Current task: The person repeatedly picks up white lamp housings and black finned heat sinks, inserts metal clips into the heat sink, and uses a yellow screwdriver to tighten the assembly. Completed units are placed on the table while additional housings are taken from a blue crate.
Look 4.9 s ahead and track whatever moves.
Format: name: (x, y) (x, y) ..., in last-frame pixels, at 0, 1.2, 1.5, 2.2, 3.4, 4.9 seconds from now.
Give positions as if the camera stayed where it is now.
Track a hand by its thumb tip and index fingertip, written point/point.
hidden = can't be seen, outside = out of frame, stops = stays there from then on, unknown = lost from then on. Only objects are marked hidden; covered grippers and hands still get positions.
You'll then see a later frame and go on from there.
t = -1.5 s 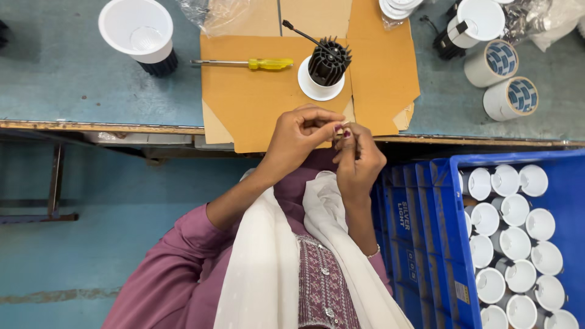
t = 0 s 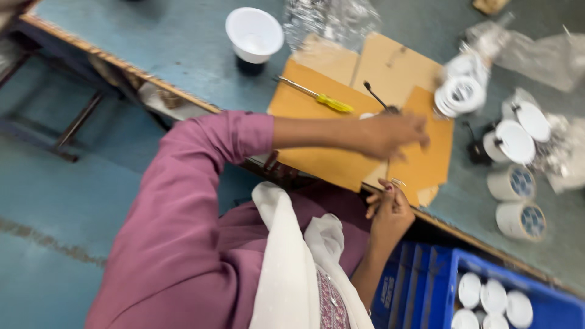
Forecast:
white lamp housing with black finned heat sink: (384, 116) (392, 146) (390, 139) (387, 145) (388, 150) (392, 150)
metal spring clip with black tip: (393, 186) (380, 204) (385, 201) (379, 166) (375, 165) (400, 156)
left hand: (401, 155)/(426, 148) (396, 160)/(436, 137) (387, 142)/(407, 142) (372, 154)/(391, 137) (387, 151)/(388, 149) (396, 150)/(402, 145)
right hand: (390, 184)/(380, 181) (377, 210)/(369, 197) (380, 206)/(372, 194) (386, 168)/(373, 165) (374, 168)/(360, 168) (395, 162)/(402, 144)

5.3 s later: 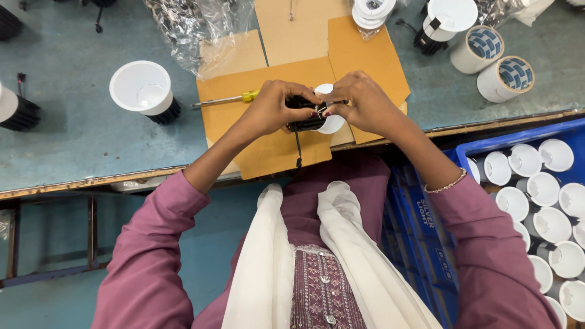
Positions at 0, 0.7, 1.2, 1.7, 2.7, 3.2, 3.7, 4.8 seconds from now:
white lamp housing with black finned heat sink: (315, 110) (311, 122) (298, 125) (298, 125) (306, 123) (314, 124) (318, 125) (322, 120)
yellow-handled screwdriver: (243, 98) (243, 98) (227, 60) (302, 88) (335, 87) (344, 75) (343, 72) (356, 72)
metal spring clip with black tip: (325, 108) (329, 125) (308, 139) (306, 132) (311, 132) (322, 131) (326, 131) (329, 130)
left hand: (312, 111)/(320, 101) (264, 88)/(257, 59) (234, 38)/(233, 41) (293, 44)/(304, 89) (367, 91)/(330, 102) (371, 75)/(337, 82) (369, 66)/(333, 75) (376, 67)/(352, 79)
right hand: (328, 114)/(321, 100) (329, 134)/(338, 132) (307, 140)/(314, 144) (305, 136)/(311, 139) (314, 134)/(314, 136) (330, 129)/(323, 140) (332, 129)/(328, 140) (324, 135)/(333, 137)

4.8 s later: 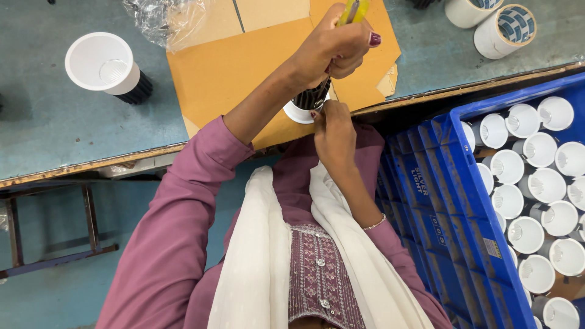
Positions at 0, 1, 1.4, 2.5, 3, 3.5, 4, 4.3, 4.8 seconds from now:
white lamp housing with black finned heat sink: (308, 98) (442, 31) (461, 16) (433, 40) stops
white lamp housing with black finned heat sink: (108, 68) (108, 68) (108, 68) (252, 100) (264, 97) stops
yellow-handled screwdriver: (343, 38) (255, 58) (256, 70) (390, 50) stops
clear plastic bag of metal clips: (166, 16) (166, 16) (166, 16) (166, 16) (166, 16) (133, 14) (136, 5) outside outside
left hand: (366, 31)/(339, 47) (281, 54)/(276, 23) (221, 67)/(178, 32) (243, 115)/(250, 75) (224, 41)/(215, 61) (181, 47)/(183, 44) outside outside outside
right hand: (314, 112)/(324, 114) (461, 33)/(428, 20) (453, 39)/(428, 29) (367, 63)/(371, 48) (332, 74)/(330, 67) (331, 75)/(328, 70) (332, 76)/(330, 71) (331, 79)/(329, 75) (332, 80)/(330, 76)

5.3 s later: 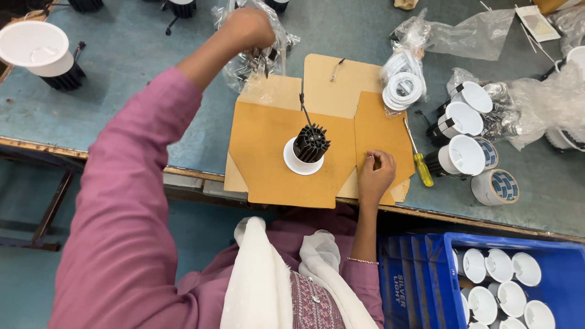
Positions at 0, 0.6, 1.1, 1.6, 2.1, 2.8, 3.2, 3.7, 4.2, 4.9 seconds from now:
white lamp housing with black finned heat sink: (306, 150) (306, 150) (306, 150) (306, 150) (306, 150) (306, 150) (306, 150) (327, 155) stops
metal spring clip with black tip: hidden hidden hidden (356, 169) (338, 189) (330, 197) (351, 185) (340, 182) (329, 174) (331, 173)
bunch of metal spring clips: (261, 58) (322, 90) (339, 93) stops
left hand: (263, 36)/(259, 37) (339, 73)/(338, 66) (355, 92)/(373, 88) (351, 165)/(351, 158) (345, 184)/(328, 185) (342, 175)/(330, 189) (337, 164)/(333, 113) (323, 172)/(335, 145) (317, 175)/(332, 148) (332, 157)/(334, 150)
right hand: (370, 157)/(369, 154) (370, 155)/(369, 153) (377, 153)/(374, 149) (362, 171)/(359, 164) (339, 193)/(338, 190) (334, 206)/(333, 196) (350, 189)/(335, 189) (347, 185)/(336, 187) (332, 176)/(320, 181) (333, 175)/(320, 181)

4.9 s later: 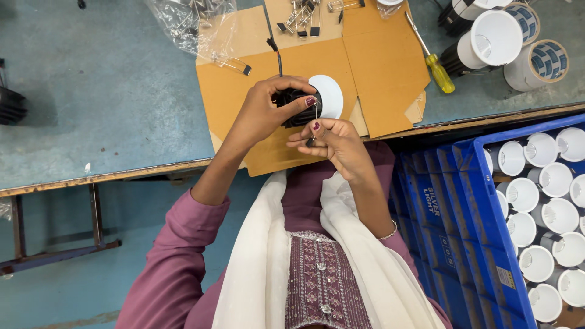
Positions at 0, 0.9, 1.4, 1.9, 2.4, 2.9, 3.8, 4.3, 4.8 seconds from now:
white lamp housing with black finned heat sink: (311, 102) (330, 96) (326, 94) (321, 94) (320, 93) (324, 95) (326, 74) (321, 79) (315, 80)
yellow-handled screwdriver: (431, 57) (431, 57) (431, 57) (431, 57) (431, 57) (431, 57) (431, 57) (424, 49) (421, 66)
metal spring clip with black tip: (314, 121) (329, 109) (328, 103) (323, 96) (324, 94) (327, 89) (321, 91) (319, 92) hidden
left hand: (307, 103)/(309, 93) (321, 111)/(325, 100) (317, 107)/(323, 94) (311, 102)/(317, 91) (312, 98)/(308, 89) (313, 99)/(314, 87) (426, 65)/(443, 42) (439, 71)/(440, 68) (422, 81)/(432, 78)
right hand: (317, 123)/(305, 134) (336, 113)/(329, 79) (330, 106)/(324, 83) (327, 103)/(323, 85) (326, 99)/(324, 84) (331, 99)/(333, 86) (325, 108)/(330, 106) (317, 124)/(330, 111) (312, 124)/(320, 114)

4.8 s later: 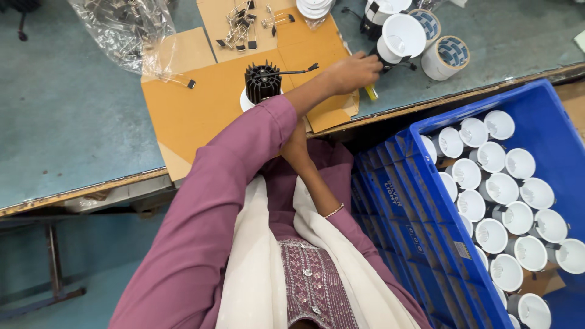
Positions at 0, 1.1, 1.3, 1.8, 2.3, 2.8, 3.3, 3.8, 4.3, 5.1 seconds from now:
white lamp housing with black finned heat sink: (262, 90) (265, 103) (265, 104) (259, 97) (272, 102) (272, 99) (273, 79) (249, 89) stops
yellow-handled screwdriver: (359, 69) (255, 51) (261, 60) (276, 53) (290, 46) (293, 44) (234, 105) (174, 123) stops
metal spring clip with black tip: (179, 80) (179, 80) (179, 80) (179, 80) (179, 80) (179, 80) (179, 80) (180, 77) (217, 114) (254, 136)
left hand: (363, 83)/(371, 80) (233, 6)/(258, 47) (246, 13)/(265, 55) (304, 41)/(294, 75) (293, 10)/(294, 51) (294, 10)/(297, 51) (270, 116)/(248, 104) (224, 125)/(218, 122) (207, 101)/(214, 102) (252, 120)/(251, 129)
right hand: (267, 131)/(273, 121) (274, 119)/(280, 129) (275, 120)/(280, 129) (279, 121)/(278, 121) (288, 111)/(283, 125) (271, 119)/(289, 116) (290, 86)/(306, 49) (185, 73)/(188, 67) (226, 121)/(224, 113) (264, 140)/(262, 140)

